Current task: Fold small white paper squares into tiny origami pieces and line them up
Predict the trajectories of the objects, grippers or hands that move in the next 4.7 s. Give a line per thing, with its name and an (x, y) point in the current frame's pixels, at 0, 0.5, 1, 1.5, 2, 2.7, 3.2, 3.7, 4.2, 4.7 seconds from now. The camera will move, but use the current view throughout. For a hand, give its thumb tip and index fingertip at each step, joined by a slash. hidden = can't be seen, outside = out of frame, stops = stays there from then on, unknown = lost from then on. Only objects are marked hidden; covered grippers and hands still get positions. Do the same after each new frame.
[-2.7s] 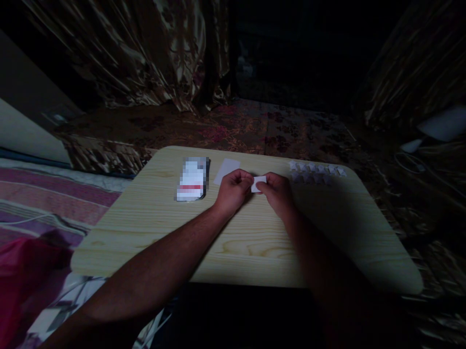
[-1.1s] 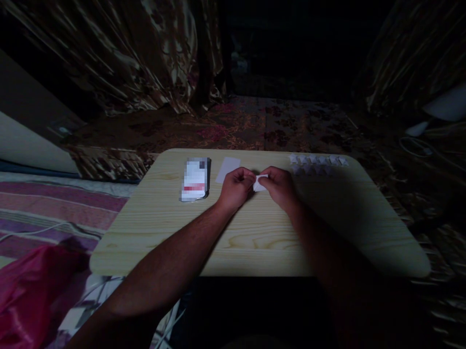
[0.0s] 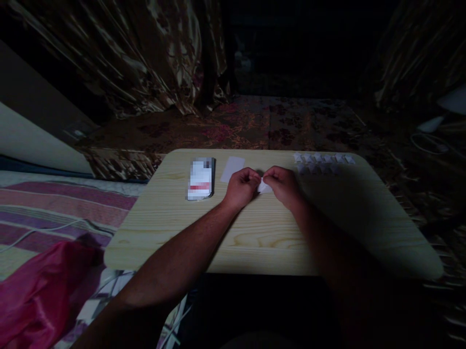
small folded white paper: (264, 184) (262, 177) (264, 178) (261, 177) (262, 177) (256, 171) stops
right hand: (264, 179)/(264, 180) (263, 181)/(262, 179) (264, 181)/(263, 181) (263, 179)/(263, 180) (267, 172)/(266, 173) (266, 172)/(268, 171) (263, 175)/(267, 173) (265, 174)/(264, 174) (264, 177)/(261, 177) (265, 176)/(262, 177)

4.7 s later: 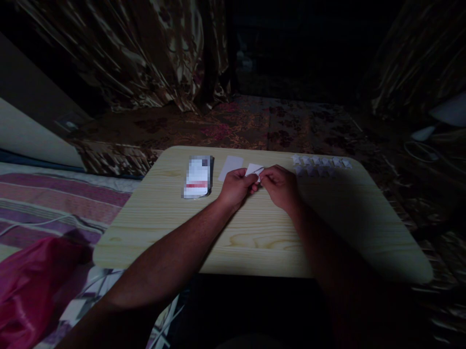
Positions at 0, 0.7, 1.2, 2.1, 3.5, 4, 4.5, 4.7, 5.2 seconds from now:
small folded white paper: (254, 172) (257, 172) (256, 171) (255, 172) (254, 179) (257, 182) (259, 183) (259, 183) (262, 187)

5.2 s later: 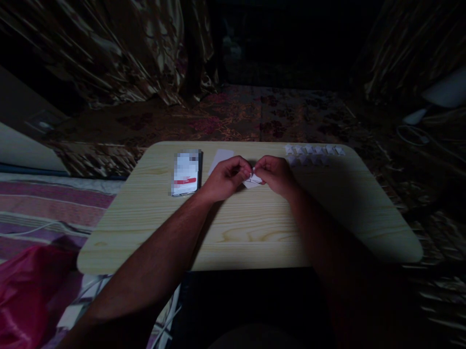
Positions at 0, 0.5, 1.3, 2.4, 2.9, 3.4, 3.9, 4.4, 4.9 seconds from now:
small folded white paper: (253, 179) (253, 180) (252, 178) (252, 179) (252, 179) (252, 178) (249, 170) stops

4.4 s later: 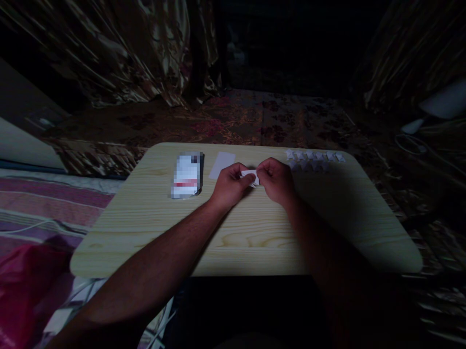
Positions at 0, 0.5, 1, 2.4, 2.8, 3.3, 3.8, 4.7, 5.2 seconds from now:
small folded white paper: (250, 176) (251, 178) (251, 181) (245, 166) (245, 165) (248, 168) stops
left hand: (256, 176)/(250, 177) (255, 176)/(250, 176) (253, 175)/(250, 175) (251, 173)/(244, 167) (250, 173)/(243, 165) (252, 176)/(244, 164) (254, 177)/(245, 165) stops
right hand: (259, 170)/(258, 173) (258, 170)/(258, 173) (257, 173)/(256, 175) stops

